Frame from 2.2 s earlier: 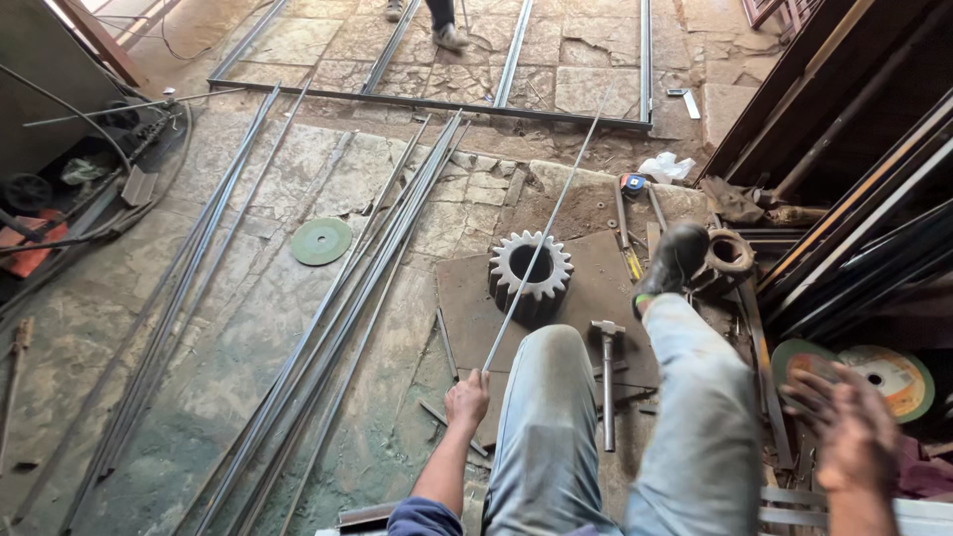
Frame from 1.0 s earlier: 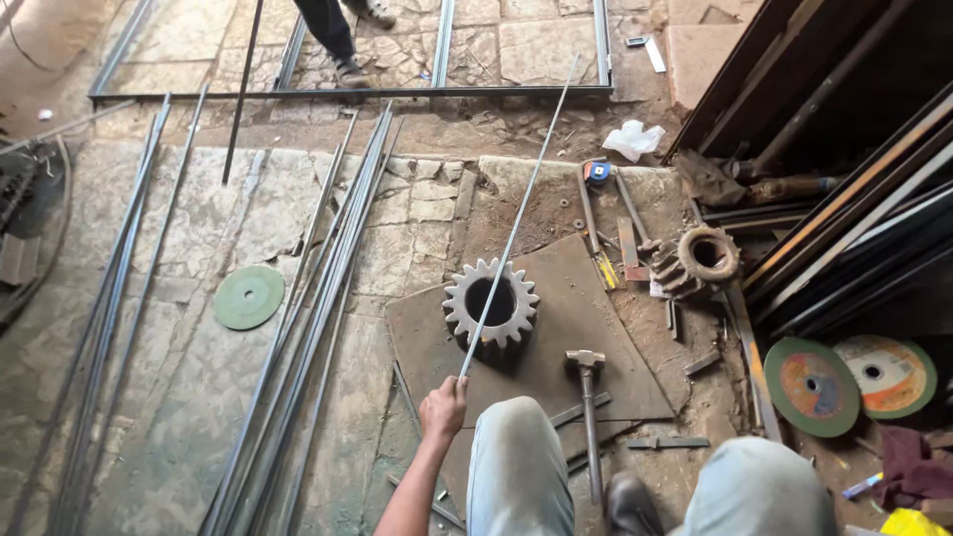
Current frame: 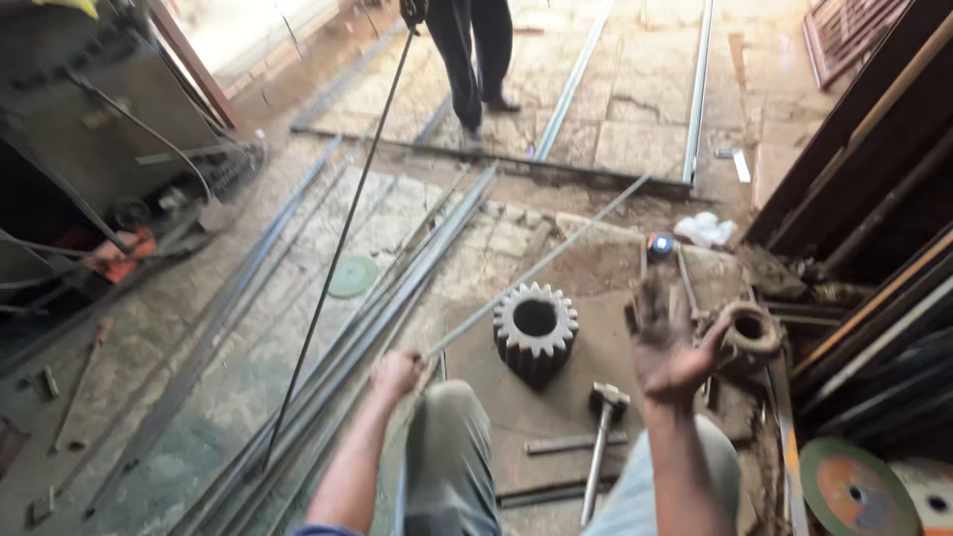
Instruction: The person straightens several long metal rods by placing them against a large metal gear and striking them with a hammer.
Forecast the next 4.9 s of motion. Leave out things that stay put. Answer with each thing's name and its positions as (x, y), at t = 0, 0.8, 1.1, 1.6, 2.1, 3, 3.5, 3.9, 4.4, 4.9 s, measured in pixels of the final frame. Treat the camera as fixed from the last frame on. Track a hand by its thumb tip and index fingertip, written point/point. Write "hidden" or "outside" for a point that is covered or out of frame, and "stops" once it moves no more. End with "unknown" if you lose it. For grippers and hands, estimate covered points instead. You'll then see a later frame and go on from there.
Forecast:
long thin square metal rod: (533, 271) (535, 268) (545, 257) (526, 267) (592, 231) (627, 230) (647, 231) (661, 215) (643, 210) (620, 247)
metal-handled hammer: (602, 439) (576, 406) (578, 412) (575, 396) (595, 394) (625, 416) (627, 429) (628, 426) (616, 417) (610, 408)
left hand: (426, 364)/(419, 359) (427, 411)/(423, 404) (456, 381)/(451, 376) (471, 361)/(472, 372) (560, 314)/(589, 318) (623, 314)/(647, 318) (655, 287)/(689, 292) (670, 260)/(700, 291) (654, 257)/(676, 276) (617, 286)/(624, 308)
right hand: (735, 321)/(680, 279) (598, 381)/(591, 384) (570, 423)/(573, 427) (569, 417)/(569, 416) (611, 399)/(610, 401) (617, 415)/(616, 411) (621, 428)/(617, 426) (622, 421)/(620, 423) (624, 429)/(619, 428) (627, 432)/(622, 431)

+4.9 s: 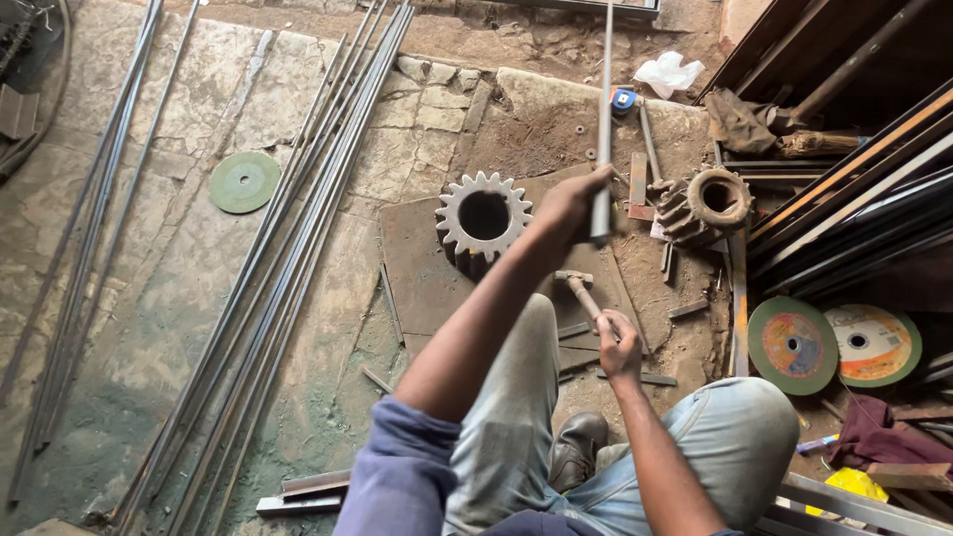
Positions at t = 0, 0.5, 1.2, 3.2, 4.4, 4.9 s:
long thin square metal rod: (605, 119) (593, 105) (518, 184) (585, 202) (529, 201) (505, 252)
metal-handled hammer: (590, 305) (590, 310) (591, 292) (597, 318) (593, 323) (595, 228)
left hand: (602, 172)/(610, 199) (580, 159)/(601, 183) (451, 323)/(447, 328) (575, 230)/(575, 252) (490, 293)/(495, 309) (433, 400)/(428, 403)
right hand: (605, 319)/(598, 317) (607, 324)/(601, 322) (603, 295)/(598, 293) (620, 321)/(599, 320) (587, 337)/(586, 350) (595, 289)/(598, 286)

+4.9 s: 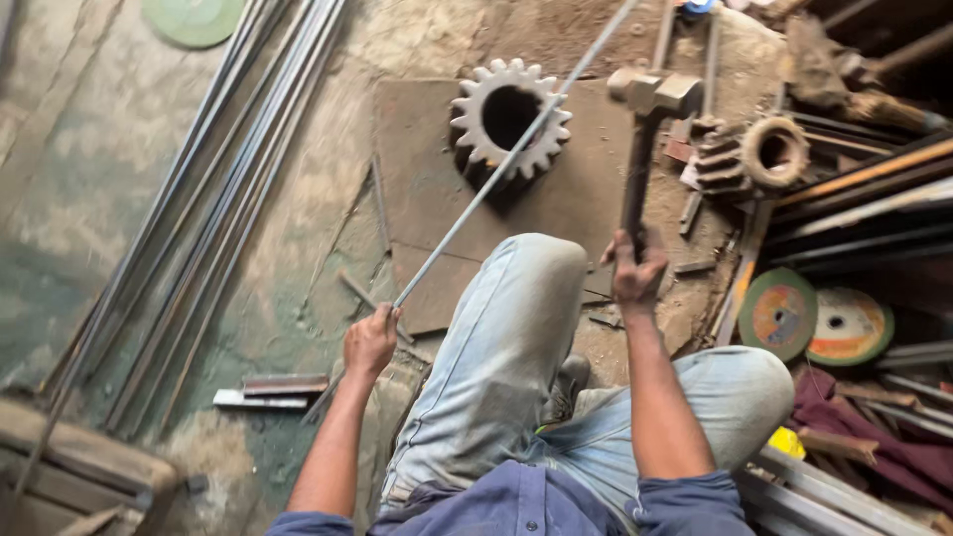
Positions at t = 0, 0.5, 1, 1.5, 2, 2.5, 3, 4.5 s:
long thin square metal rod: (514, 153) (476, 191) (491, 169) (542, 124) (750, 168) (680, 92) (523, 91) (704, 133)
metal-handled hammer: (640, 156) (602, 106) (578, 160) (568, 210) (582, 282) (582, 259) (582, 236) (558, 190)
left hand: (397, 311)/(390, 312) (362, 363)/(355, 362) (367, 363)/(370, 367) (484, 233)/(486, 245) (754, 110)/(780, 139) (649, 128)/(656, 154) (412, 266)/(404, 286) (512, 128)/(477, 39)
right hand: (617, 233)/(618, 228) (599, 174)/(597, 168) (582, 203)/(586, 199) (574, 290)/(579, 277) (575, 293)/(578, 285) (570, 281)/(571, 283) (576, 269)/(584, 266) (536, 192)/(557, 186)

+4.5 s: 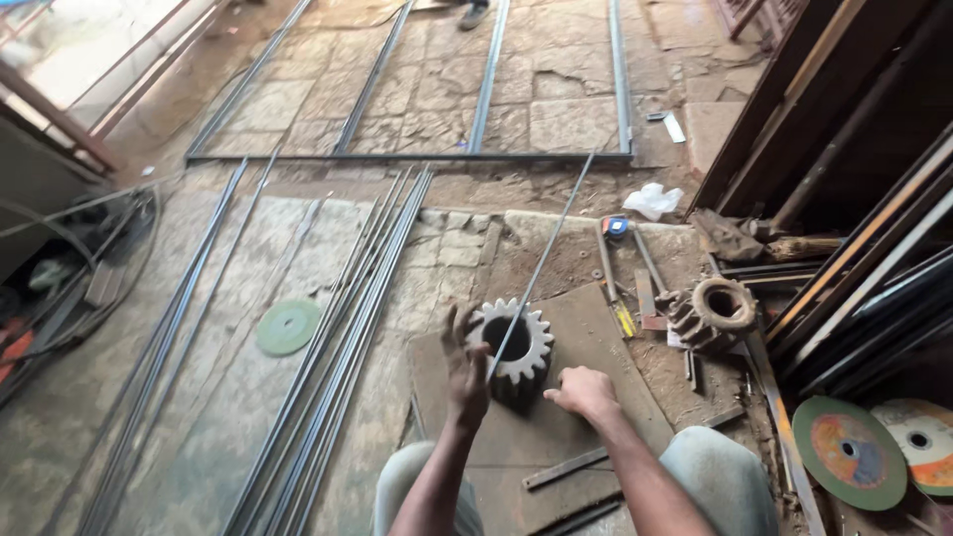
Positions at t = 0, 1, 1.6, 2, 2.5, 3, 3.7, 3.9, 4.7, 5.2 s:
long thin square metal rod: (533, 283) (533, 283) (533, 283) (533, 283) (533, 283) (533, 283) (533, 283) (533, 283) (533, 283) (526, 329)
metal-handled hammer: (566, 390) (593, 393) (595, 393) (594, 393) (597, 393) stops
left hand: (481, 347)/(452, 308) (506, 351)/(577, 300) (530, 335)/(597, 292) (527, 332)/(593, 291) (522, 331)/(581, 285) (503, 333)/(558, 287) (496, 316)/(489, 306) (477, 347)/(469, 347) (428, 513)/(421, 525) (460, 472)/(462, 488)
right hand: (547, 397)/(565, 388) (576, 388)/(589, 381) (582, 388)/(595, 377) (583, 388)/(598, 375) (588, 387)/(602, 375) (593, 386)/(608, 372) (604, 368)/(613, 367) stops

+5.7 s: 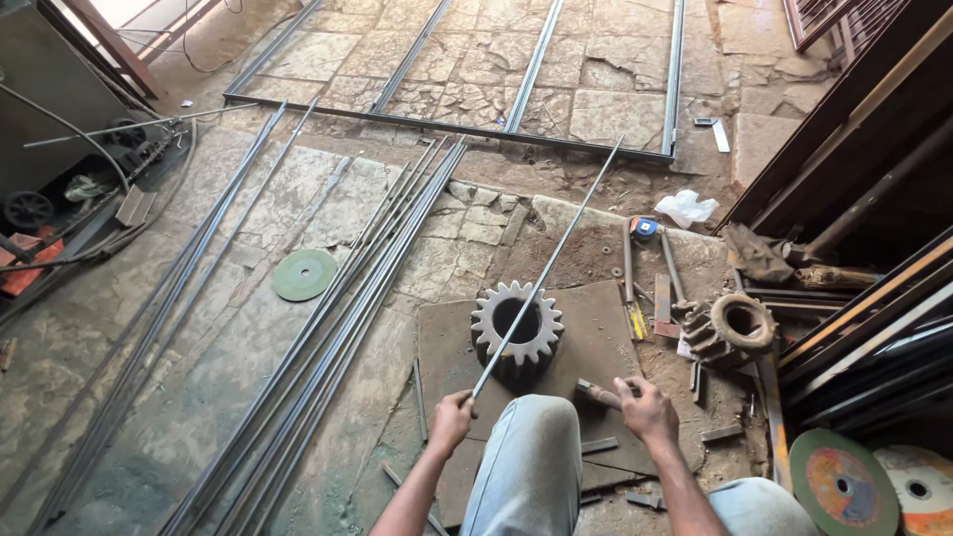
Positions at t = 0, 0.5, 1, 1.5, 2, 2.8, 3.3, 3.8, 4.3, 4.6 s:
long thin square metal rod: (542, 277) (536, 296) (550, 311) (620, 304) (647, 303) (674, 289) (707, 259) (687, 259) (551, 296) (528, 304)
metal-handled hammer: (605, 396) (600, 390) (599, 391) (604, 396) (600, 395) (609, 395) (614, 398) (607, 405) (620, 426) (610, 431)
left hand: (472, 398)/(473, 390) (441, 440)/(441, 427) (462, 434)/(469, 452) (570, 451)/(603, 424) (620, 468)/(651, 447) (675, 410)/(687, 434) (742, 346)/(768, 382) (712, 334)/(741, 366) (512, 408)/(510, 422) (471, 454)/(469, 465)
right hand: (621, 381)/(624, 383) (613, 382)/(618, 382) (607, 384)/(614, 384) (609, 384)/(617, 384) (612, 382)/(620, 384) (624, 395)/(631, 381) (631, 394)/(639, 396) (635, 397)/(650, 391) (636, 420)/(635, 416) (602, 436)/(600, 442)

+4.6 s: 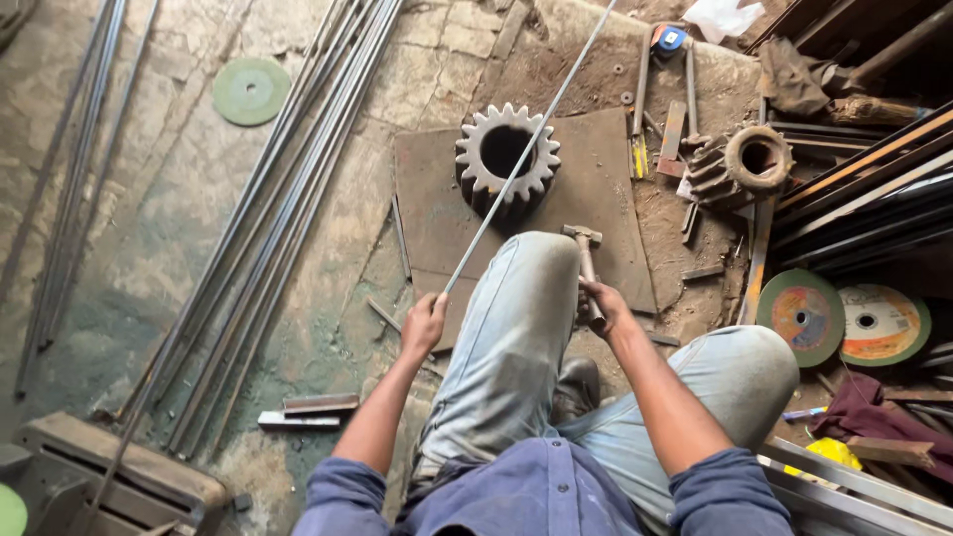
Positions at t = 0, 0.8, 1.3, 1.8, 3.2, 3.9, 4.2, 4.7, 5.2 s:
long thin square metal rod: (526, 155) (522, 183) (528, 175) (529, 156) (754, 163) (520, 181) (532, 177) (506, 215) (497, 222)
metal-handled hammer: (587, 271) (564, 197) (586, 189) (582, 206) (578, 243) (577, 241) (584, 248) (602, 247) (580, 182)
left hand: (443, 293)/(441, 301) (411, 357)/(409, 358) (409, 360)/(406, 365) (415, 347)/(417, 359) (743, 197)/(772, 240) (424, 348)/(424, 363) (443, 316)/(432, 327) (491, 242)/(486, 237) (457, 276)/(460, 287)
right hand: (578, 275)/(575, 281) (568, 240)/(581, 223) (588, 243)/(597, 229) (590, 244)/(594, 239) (589, 278)/(587, 278) (591, 281)/(590, 281) (593, 287)/(595, 285) (609, 277)/(603, 295) (591, 235)/(592, 239)

